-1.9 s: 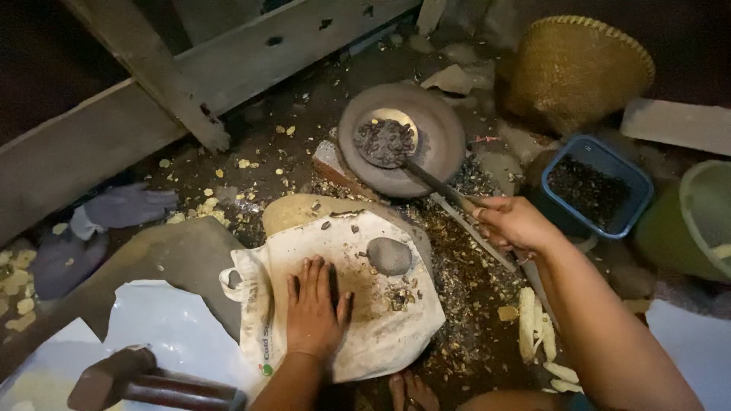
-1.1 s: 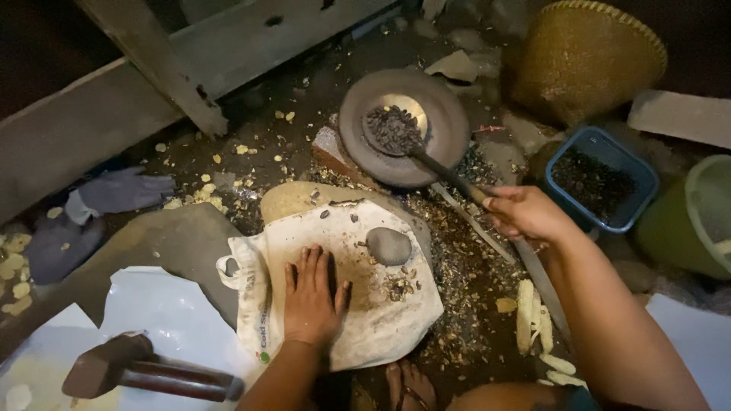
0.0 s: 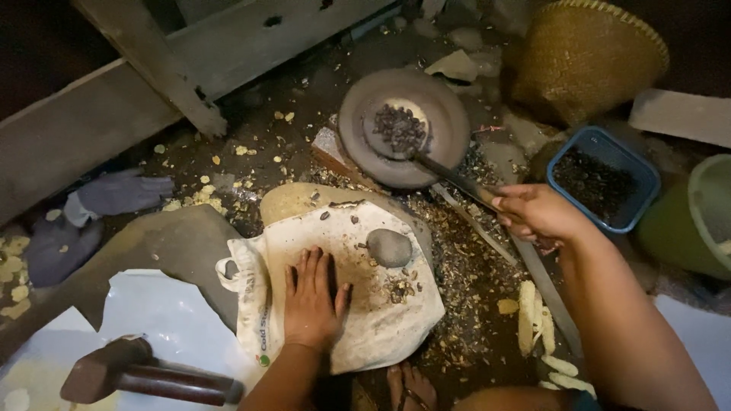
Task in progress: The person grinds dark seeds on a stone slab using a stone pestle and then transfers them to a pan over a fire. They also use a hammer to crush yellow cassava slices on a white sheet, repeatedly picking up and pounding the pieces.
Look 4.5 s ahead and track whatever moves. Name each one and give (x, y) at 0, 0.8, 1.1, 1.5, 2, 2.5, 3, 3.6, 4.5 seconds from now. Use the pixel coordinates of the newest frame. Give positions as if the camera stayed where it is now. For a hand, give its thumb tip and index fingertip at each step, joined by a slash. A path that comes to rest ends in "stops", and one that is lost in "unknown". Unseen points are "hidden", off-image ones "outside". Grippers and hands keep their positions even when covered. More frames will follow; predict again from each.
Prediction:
long-handled perforated metal ladle: (425, 160) (464, 142) (439, 168) (417, 163) (417, 157) (448, 163) (431, 151) (418, 157) (423, 167)
left hand: (348, 283)/(324, 251) (347, 283)/(323, 252) (348, 284)/(324, 253) (347, 284)/(324, 253) (346, 284)/(323, 252) (346, 286)/(325, 254) (350, 284)/(325, 253) (350, 283)/(324, 252) (350, 307)/(359, 298)
right hand: (495, 202)/(492, 203) (528, 194)/(528, 181) (528, 203)/(517, 195) (494, 198)/(481, 199) (498, 197)/(486, 197) (524, 200)/(514, 189) (501, 188)/(489, 186) (496, 196)/(500, 206) (426, 166)/(442, 171)

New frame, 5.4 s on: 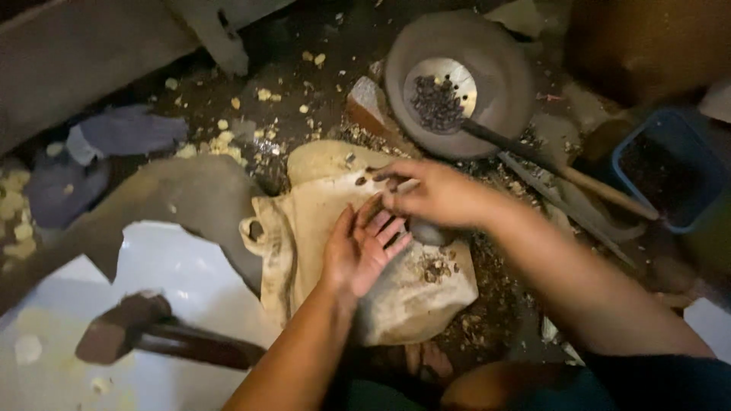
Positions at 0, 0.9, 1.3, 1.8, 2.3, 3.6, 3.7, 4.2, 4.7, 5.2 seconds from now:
round grey stone pestle: (429, 231) (429, 231) (401, 237) (413, 235) (413, 245) (374, 230) (380, 226) (352, 244) (359, 232) (356, 219)
left hand: (349, 202)/(383, 195) (378, 258)/(373, 250) (390, 265)/(375, 243) (397, 260)/(395, 253) (374, 256)/(373, 250) (349, 258)/(350, 248) (353, 253)/(351, 243) (339, 247)/(338, 235) (347, 235)/(342, 230) (345, 250)/(333, 231)
right hand: (395, 202)/(384, 176) (427, 253)/(429, 220) (398, 248)/(399, 214) (408, 253)/(414, 220) (409, 262)/(413, 231) (375, 248)/(371, 215) (379, 240)/(380, 210) (359, 257)/(343, 232) (365, 252)/(353, 222) (360, 236)/(356, 207)

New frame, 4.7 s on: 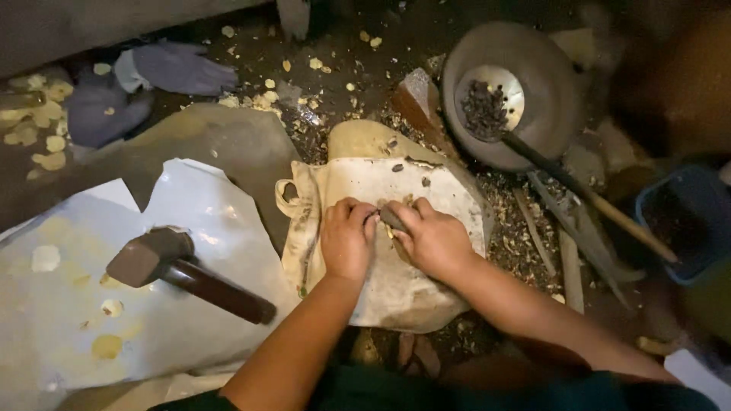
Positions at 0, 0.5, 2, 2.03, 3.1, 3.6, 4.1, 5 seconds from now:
round grey stone pestle: (394, 217) (392, 204) (446, 209) stops
left hand: (377, 218)/(372, 212) (373, 231)/(365, 211) (518, 263)/(529, 232) (507, 281)/(510, 256) (372, 203)/(377, 205) (380, 232)/(392, 223) (362, 196)/(370, 206) (364, 219)/(376, 227)
right hand: (397, 237)/(390, 206) (394, 221)/(394, 193) (640, 272)/(671, 269) (602, 288)/(630, 285) (440, 236)/(473, 197) (401, 255)/(407, 240) (383, 245)/(382, 234) (393, 238)/(394, 228)

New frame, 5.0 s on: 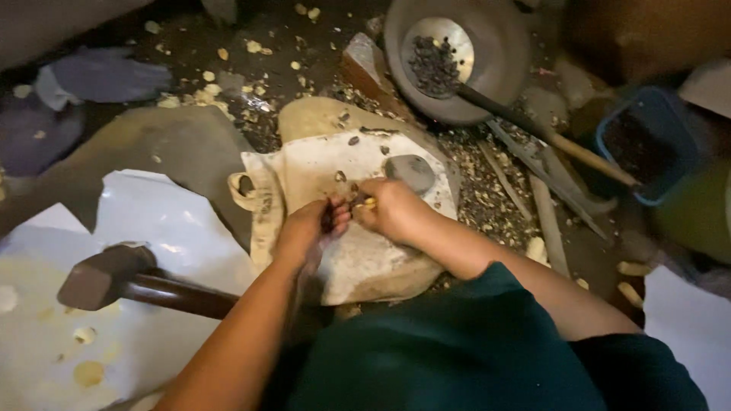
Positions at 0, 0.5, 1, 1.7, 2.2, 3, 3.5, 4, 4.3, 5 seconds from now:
heavy hammer with dark handle: (130, 284) (130, 284) (118, 276) (48, 258) (20, 255) outside outside (44, 247) (62, 258) (100, 253)
left hand: (328, 199)/(342, 204) (65, 140)/(89, 129) (17, 284)/(10, 272) (18, 290)/(19, 284) (18, 293)/(4, 296) (11, 313)/outside (80, 266)/(58, 244) (4, 326)/outside (37, 314)/(35, 303) (12, 331)/outside
right hand: (358, 212)/(357, 201) (192, 272)/(191, 250) (138, 292)/(165, 262) (81, 276)/(102, 246) (51, 273)/(78, 240) (14, 250)/(39, 213) (68, 255)/(98, 257) (75, 268)/(115, 237) (94, 275)/(123, 249) (128, 274)/(162, 243)

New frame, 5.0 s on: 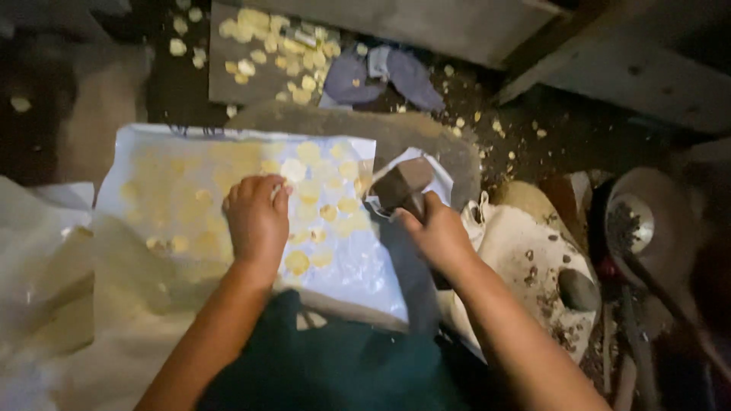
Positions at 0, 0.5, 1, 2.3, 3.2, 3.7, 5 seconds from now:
heavy hammer with dark handle: (403, 191) (402, 178) (490, 144) (415, 164) (387, 241) stops
left hand: (288, 190)/(281, 184) (308, 175)/(305, 168) (386, 178)/(384, 181) (312, 186)/(276, 147) (279, 198)/(278, 167) (374, 209)/(377, 186) (519, 287)/(529, 282)
right hand: (396, 214)/(420, 210) (395, 205)/(420, 197) (462, 167)/(484, 182) (411, 190)/(433, 185) (564, 255)/(543, 255) (611, 213)/(627, 232) (573, 312)/(583, 298)

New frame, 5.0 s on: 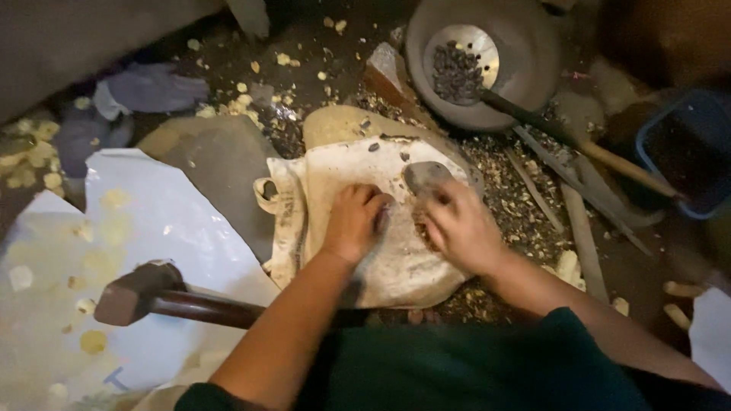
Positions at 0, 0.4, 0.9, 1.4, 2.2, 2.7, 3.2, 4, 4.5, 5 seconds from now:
round grey stone pestle: (427, 178) (428, 193) (436, 216) (396, 202) (387, 204) (401, 193) (398, 186) (377, 184) (390, 194) (390, 179)
left hand: (384, 214)/(390, 203) (393, 207)/(391, 200) (399, 215)/(394, 203) (373, 213)/(374, 195) (367, 208)/(367, 192) (378, 206)/(374, 196) (362, 204)/(359, 197) (355, 212)/(353, 195) (366, 201)/(363, 196) (352, 199)/(352, 191)
right hand: (422, 215)/(420, 196) (429, 213)/(429, 178) (432, 234)/(433, 199) (398, 223)/(393, 189) (392, 221)/(382, 191) (401, 212)/(399, 181) (390, 200)/(402, 173) (376, 205)/(370, 169) (393, 213)/(387, 183) (389, 197)/(391, 169)

